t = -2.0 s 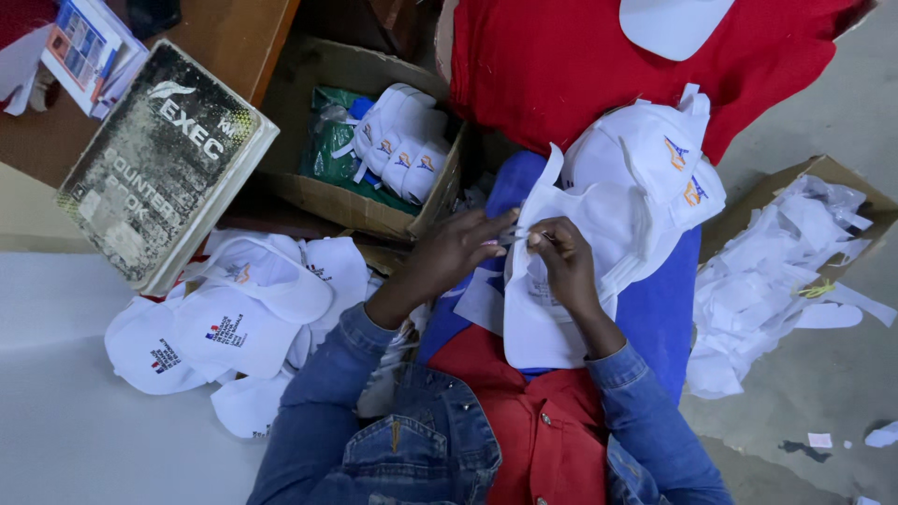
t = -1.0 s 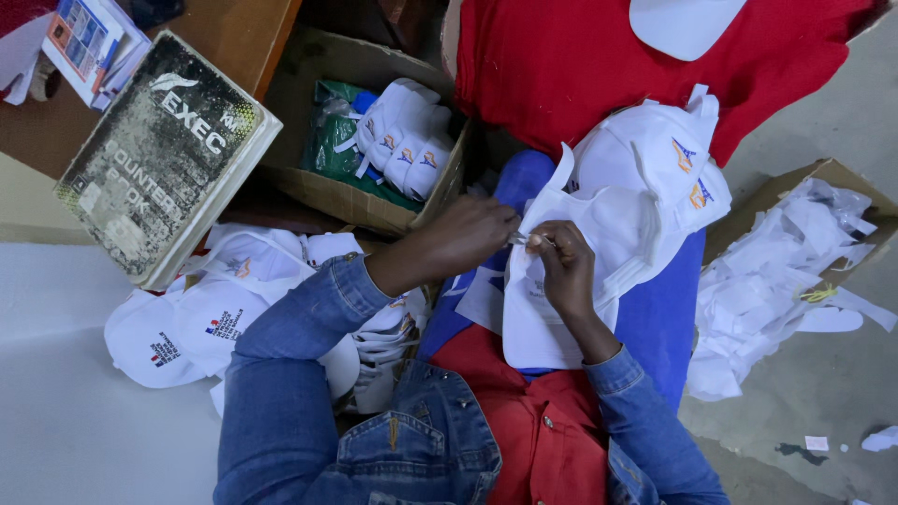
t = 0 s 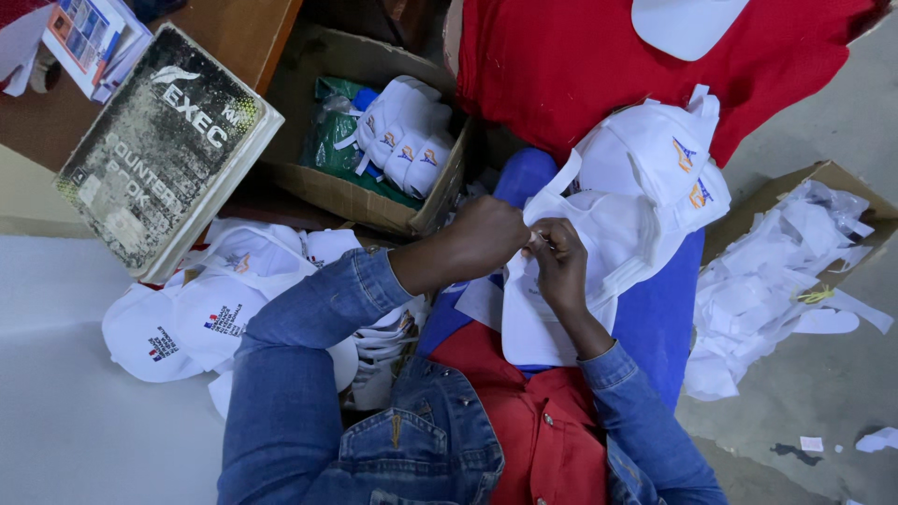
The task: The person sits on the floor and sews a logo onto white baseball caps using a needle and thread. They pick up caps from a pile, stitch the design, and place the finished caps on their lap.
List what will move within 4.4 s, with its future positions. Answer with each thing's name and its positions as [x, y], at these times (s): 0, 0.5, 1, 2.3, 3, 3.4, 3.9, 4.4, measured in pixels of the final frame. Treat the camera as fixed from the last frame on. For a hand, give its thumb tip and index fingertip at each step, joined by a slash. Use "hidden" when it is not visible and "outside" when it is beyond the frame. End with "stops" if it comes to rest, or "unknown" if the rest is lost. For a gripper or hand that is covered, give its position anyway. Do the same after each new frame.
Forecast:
white embroidered baseball cap: [575, 264] [575, 265] [580, 265] [585, 247] [584, 274] [595, 268] [594, 273] [597, 275]
small metal thread snips: hidden hidden hidden hidden hidden [571, 297] [591, 308] [592, 308]
left hand: [513, 233]/[504, 246] [505, 234]/[505, 241] [502, 236]/[504, 236] [586, 351]/[575, 364] [529, 257]/[552, 222] [571, 312]/[588, 260] [583, 318]/[596, 290] [585, 312]/[600, 294]
right hand: [533, 231]/[529, 237] [531, 229]/[529, 238] [534, 229]/[533, 236] [625, 282]/[603, 266] [630, 286]/[593, 257] [639, 287]/[599, 277] [630, 306]/[606, 304] [637, 301]/[609, 304]

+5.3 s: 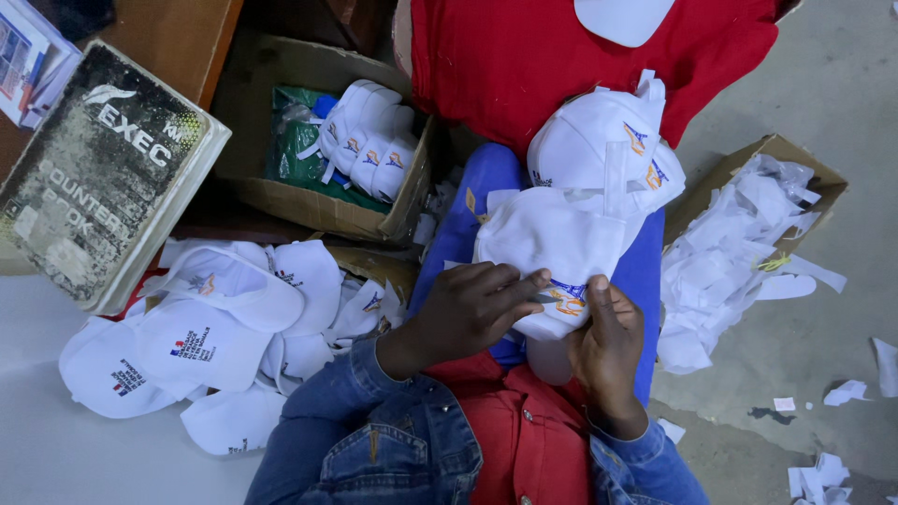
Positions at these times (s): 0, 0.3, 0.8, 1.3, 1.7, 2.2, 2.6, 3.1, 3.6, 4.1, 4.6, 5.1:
white embroidered baseball cap: [553, 260] [548, 261] [511, 290] [188, 324] [150, 347] [197, 311] stops
white embroidered baseball cap: [596, 143] [596, 143] [596, 143] [596, 143] [596, 143] [569, 179] [586, 182] [598, 178] [624, 162] [611, 179] [569, 264] [574, 271]
small metal thread snips: [544, 297] [540, 300] [463, 307] [221, 314] [81, 318] [249, 267] [374, 229] [520, 184] [509, 179] [488, 213] [546, 267] [563, 292]
left hand: [540, 307]/[552, 275] [534, 309]/[552, 279] [488, 302]/[486, 295] [183, 313]/[189, 316] [87, 334]/[51, 331] [354, 244]/[361, 231] [536, 248]/[544, 255] [538, 184]/[544, 168] [535, 185]/[547, 151] [503, 207]/[515, 171] [549, 287]/[552, 235] [560, 303]/[570, 268]
right hand: [600, 268]/[565, 278] [596, 273]/[564, 282] [576, 287]/[554, 286] [529, 267]/[515, 263] [536, 273]/[521, 271] [553, 261]/[595, 201] [606, 181]/[636, 178] [631, 173]/[640, 185] [694, 161]/[694, 157] [610, 241]/[625, 220] [590, 274]/[575, 260] [595, 293]/[575, 281]

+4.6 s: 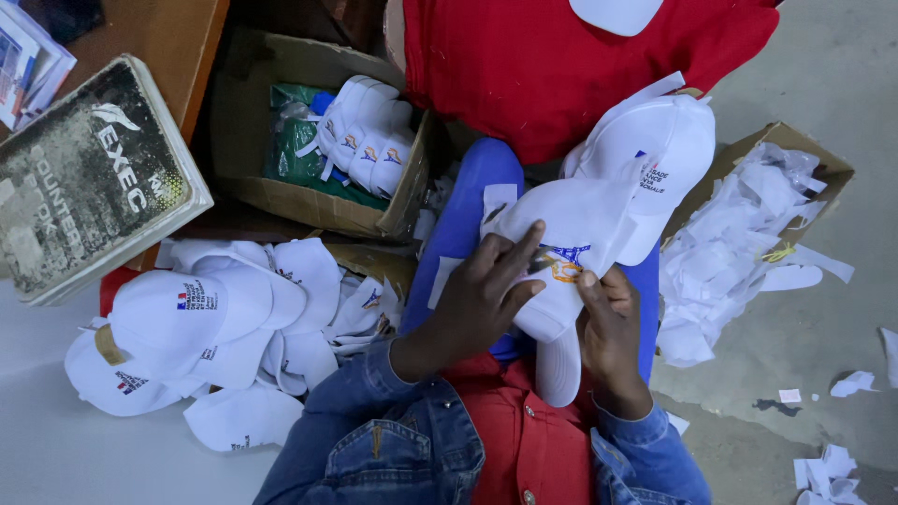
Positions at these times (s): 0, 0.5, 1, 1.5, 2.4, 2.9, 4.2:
small metal thread snips: [537, 262] [554, 288] [556, 288] [556, 287] [543, 288] stops
left hand: [540, 283]/[543, 230] [551, 299]/[561, 264] [551, 298]/[563, 260] [551, 295]/[564, 264] [540, 286]/[560, 264] [538, 295]/[551, 263] [540, 297]/[557, 263]
right hand: [583, 269]/[568, 255] [588, 288]/[568, 276] [590, 284]/[565, 271] [588, 282]/[561, 276] [589, 285]/[562, 274] [599, 282]/[570, 267] [599, 285]/[571, 272]

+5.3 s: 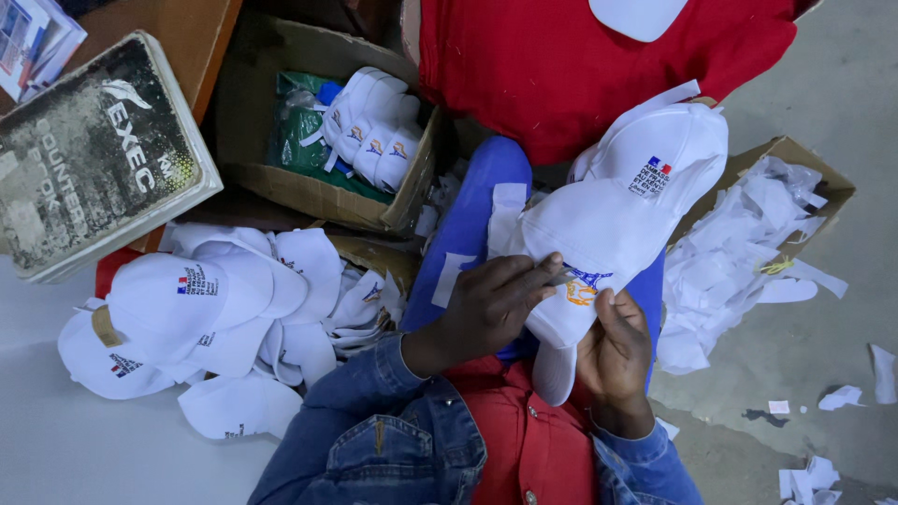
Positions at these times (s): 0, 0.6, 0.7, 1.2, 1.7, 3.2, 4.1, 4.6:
white embroidered baseball cap: [578, 257] [576, 259] [571, 257] [584, 259] [577, 257] [567, 259] [552, 268] [564, 281]
small metal thread snips: [556, 279] [540, 306] [543, 302] [560, 284] [550, 275] [490, 255] [491, 265] [492, 270]
left hand: [554, 288]/[566, 257] [567, 336]/[578, 282] [565, 381]/[592, 378] [568, 303]/[573, 245] [554, 291]/[569, 266] [487, 259]/[494, 258] [515, 277]/[511, 270] [508, 277]/[509, 270]
right hand: [607, 287]/[581, 268] [629, 282]/[586, 267] [625, 300]/[587, 294] [619, 283]/[579, 278] [612, 289]/[570, 284] [542, 309]/[513, 289] [565, 318]/[544, 277] [522, 284]/[522, 288]

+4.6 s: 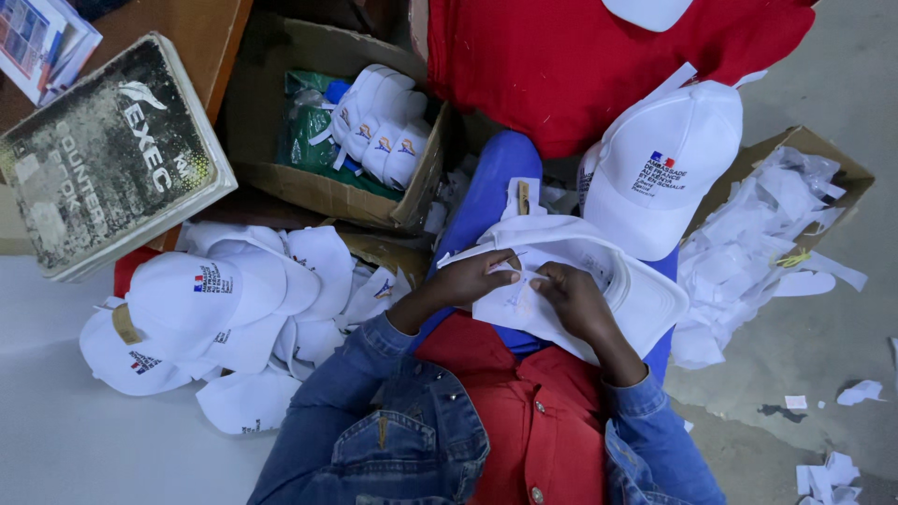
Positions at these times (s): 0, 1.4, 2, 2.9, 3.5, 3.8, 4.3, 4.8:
white embroidered baseball cap: [575, 278] [575, 279] [563, 273] [587, 255] [514, 254] [526, 249] [552, 281] [537, 273]
small metal thread snips: [502, 268] hidden [506, 300] [493, 261] [540, 289] [569, 307] hidden hidden
left hand: [520, 274]/[520, 268] [532, 269]/[518, 281] [496, 297]/[501, 305] [520, 272]/[516, 273] [556, 311]/[572, 300] [576, 311]/[579, 286] [580, 272]/[574, 275] [567, 255]/[562, 255]
right hand: [533, 281]/[532, 286] [533, 282]/[530, 277] [526, 278]/[526, 261] [565, 325]/[571, 323] [563, 324]/[560, 285] [561, 304]/[565, 270] [599, 288]/[607, 261] [576, 265]/[583, 246]

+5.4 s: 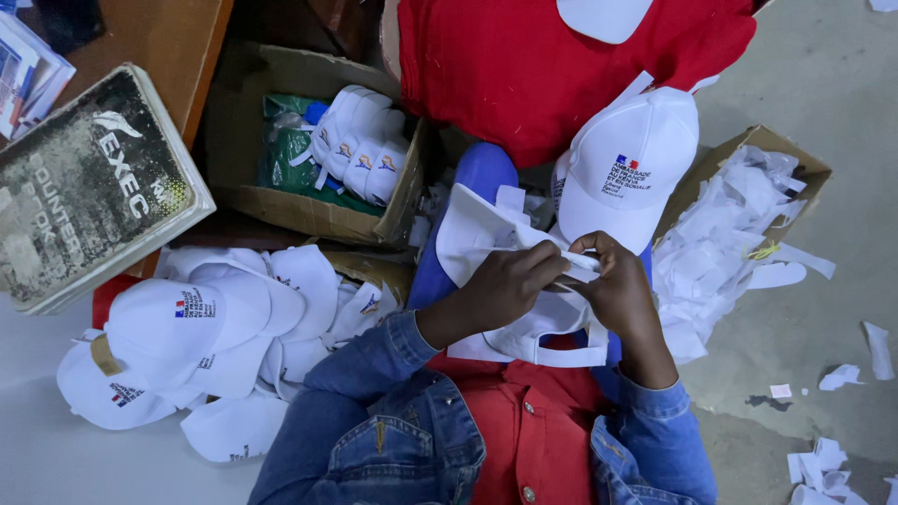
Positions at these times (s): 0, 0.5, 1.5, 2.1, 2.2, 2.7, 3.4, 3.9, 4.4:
white embroidered baseball cap: [522, 281] [517, 283] [517, 286] [517, 284] [517, 285] [560, 272] [529, 278] [535, 287] [548, 259]
small metal thread snips: [558, 285] [556, 278] [531, 251] [545, 292] [540, 293] [445, 294] [550, 277] [563, 287] hidden
left hand: [550, 270]/[560, 274] [546, 272]/[554, 270] [543, 270]/[532, 276] [539, 301]/[542, 296] [537, 301]/[544, 293] [456, 330]/[465, 321] [554, 282]/[550, 284] [563, 294]/[566, 288] [524, 390]/[508, 383]
right hand: [557, 280]/[571, 254] [548, 281]/[559, 257] [542, 294]/[549, 271] [554, 294]/[557, 267] [556, 291]/[557, 265] [600, 260]/[607, 249] [579, 300]/[583, 273] [572, 289]/[568, 284] [611, 255]/[604, 252]

